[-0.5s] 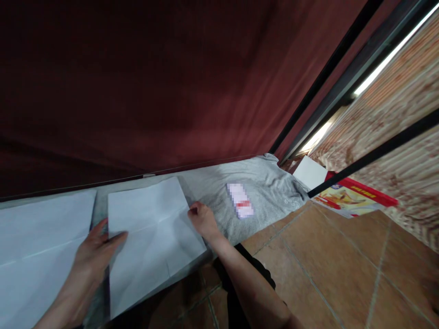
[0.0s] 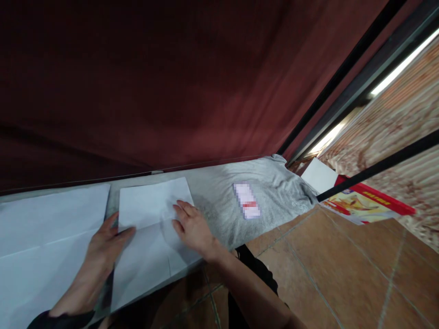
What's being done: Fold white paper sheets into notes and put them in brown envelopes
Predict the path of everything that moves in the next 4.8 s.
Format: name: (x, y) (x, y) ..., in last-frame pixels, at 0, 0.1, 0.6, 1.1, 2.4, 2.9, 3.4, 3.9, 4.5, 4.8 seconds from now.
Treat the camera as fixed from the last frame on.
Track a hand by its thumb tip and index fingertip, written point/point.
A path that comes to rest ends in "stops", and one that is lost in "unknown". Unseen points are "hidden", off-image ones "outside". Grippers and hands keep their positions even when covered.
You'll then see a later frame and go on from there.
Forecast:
white paper sheet: (155, 233) (156, 232) (156, 232) (158, 228) (160, 222) (159, 228) (162, 228) (164, 226) stops
left hand: (136, 225)/(120, 214) (136, 225)/(121, 214) (137, 220)/(120, 206) (164, 242)/(155, 222) (139, 276)/(156, 258) (138, 272)/(148, 261) (122, 280)/(139, 260) (134, 245)/(138, 250) (128, 239)/(125, 252) (130, 234)/(130, 242)
right hand: (173, 222)/(173, 207) (164, 232)/(166, 212) (162, 234)/(165, 214) (176, 227)/(179, 210) (199, 263)/(188, 234) (202, 241)/(190, 235) (196, 238)/(197, 243) (195, 216)/(199, 224) (195, 210)/(198, 208) (196, 210)/(199, 205)

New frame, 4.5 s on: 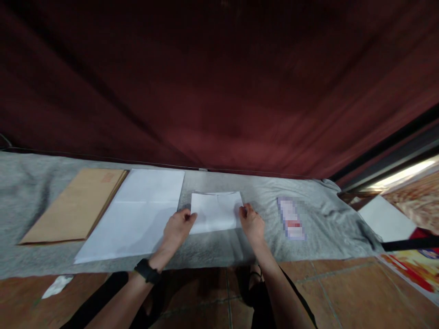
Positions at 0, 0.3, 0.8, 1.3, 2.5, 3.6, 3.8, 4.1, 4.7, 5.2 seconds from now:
white paper sheet: (216, 212) (217, 213) (217, 212) (218, 212) (225, 205) (223, 219) stops
left hand: (195, 215)/(192, 224) (195, 212)/(193, 218) (195, 212)/(192, 211) (222, 214)/(218, 201) (208, 216)/(206, 198) (206, 253)/(221, 238) (215, 227)/(222, 214) (227, 212)/(223, 199) (212, 211)/(207, 197) (212, 229)/(211, 212)
right hand: (242, 210)/(244, 209) (244, 210)/(245, 206) (218, 219)/(219, 204) (223, 213)/(221, 201) (243, 212)/(245, 210) (235, 219)/(230, 211) (226, 219)/(223, 205) (224, 212)/(224, 199) (242, 208)/(246, 198) (225, 232)/(227, 215)

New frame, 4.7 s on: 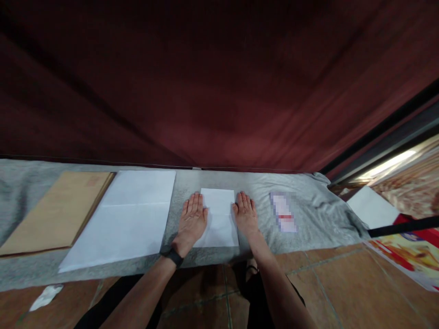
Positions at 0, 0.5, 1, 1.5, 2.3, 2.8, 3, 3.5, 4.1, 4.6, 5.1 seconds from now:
left hand: (204, 209)/(200, 196) (205, 228)/(204, 211) (189, 237)/(201, 224) (196, 237)/(210, 231) (199, 220)/(198, 227) (201, 215)/(200, 222) (200, 214)/(199, 220) (200, 212)/(199, 218) (206, 212)/(206, 207) (215, 222)/(208, 205) (207, 222)/(202, 206)
right hand: (235, 205)/(238, 194) (218, 229)/(220, 212) (242, 233)/(237, 216) (242, 249)/(232, 226) (235, 221)/(234, 228) (231, 211)/(233, 215) (231, 209)/(234, 212) (222, 210)/(224, 203) (209, 222)/(209, 207) (220, 216)/(221, 203) (234, 214)/(236, 206)

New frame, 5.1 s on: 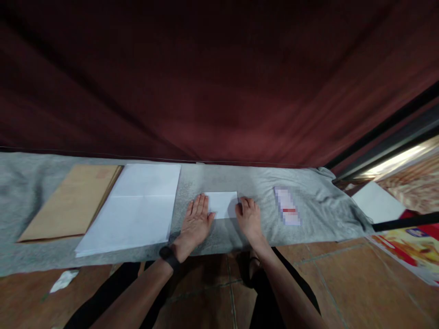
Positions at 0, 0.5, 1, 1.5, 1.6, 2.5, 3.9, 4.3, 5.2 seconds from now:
white paper sheet: (221, 205) (220, 204) (211, 191) (219, 211) stops
left hand: (213, 214)/(207, 198) (226, 222)/(217, 201) (207, 194)/(214, 192) (204, 216)/(203, 209) (202, 218)/(201, 208) (226, 222)/(219, 203) (216, 226)/(215, 207) (217, 232)/(215, 213) (204, 221)/(201, 204)
right hand: (238, 207)/(240, 199) (233, 202)/(234, 206) (230, 202)/(225, 200) (236, 214)/(233, 211) (238, 211)/(237, 203) (220, 221)/(217, 205) (230, 219)/(232, 205) (221, 218)/(221, 204) (233, 209)/(232, 199)

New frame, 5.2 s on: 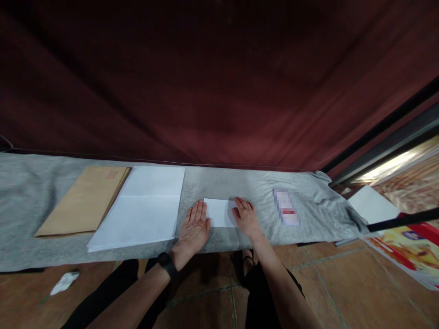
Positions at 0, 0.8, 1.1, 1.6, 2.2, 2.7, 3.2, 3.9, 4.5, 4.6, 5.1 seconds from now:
white paper sheet: (220, 213) (216, 197) (219, 218) (217, 218) (214, 219) (213, 221) (224, 211) (221, 210) (218, 215) stops
left hand: (208, 220)/(205, 205) (186, 198)/(185, 183) (216, 217)/(217, 204) (216, 225)/(217, 210) (207, 226)/(199, 209) (205, 224)/(199, 209) (201, 208)/(196, 195) (208, 213)/(205, 209) (224, 223)/(221, 208) (224, 225)/(219, 208) (211, 223)/(206, 206)
right hand: (235, 209)/(233, 200) (234, 209)/(227, 208) (236, 228)/(226, 226) (217, 222)/(217, 206) (229, 220)/(231, 204) (226, 212)/(222, 202) (233, 210)/(237, 212) (236, 207)/(238, 208) (233, 218)/(233, 224) (233, 218)/(233, 224) (232, 211)/(230, 209)

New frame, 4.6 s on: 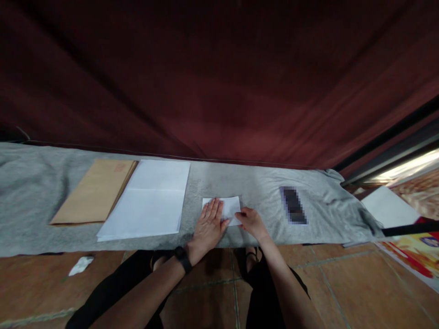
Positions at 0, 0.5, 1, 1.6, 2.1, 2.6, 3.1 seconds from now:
left hand: (228, 221)/(223, 204) (214, 219)/(210, 201) (212, 220)/(211, 204) (215, 227)/(216, 213) (212, 219)/(218, 215) (217, 212)/(211, 215) (212, 203)/(211, 205)
right hand: (237, 215)/(237, 221) (236, 208)/(234, 205) (222, 219)/(224, 203) (236, 218)/(240, 204) (245, 204)/(244, 196) (244, 198)/(237, 200) (240, 199)/(240, 203)

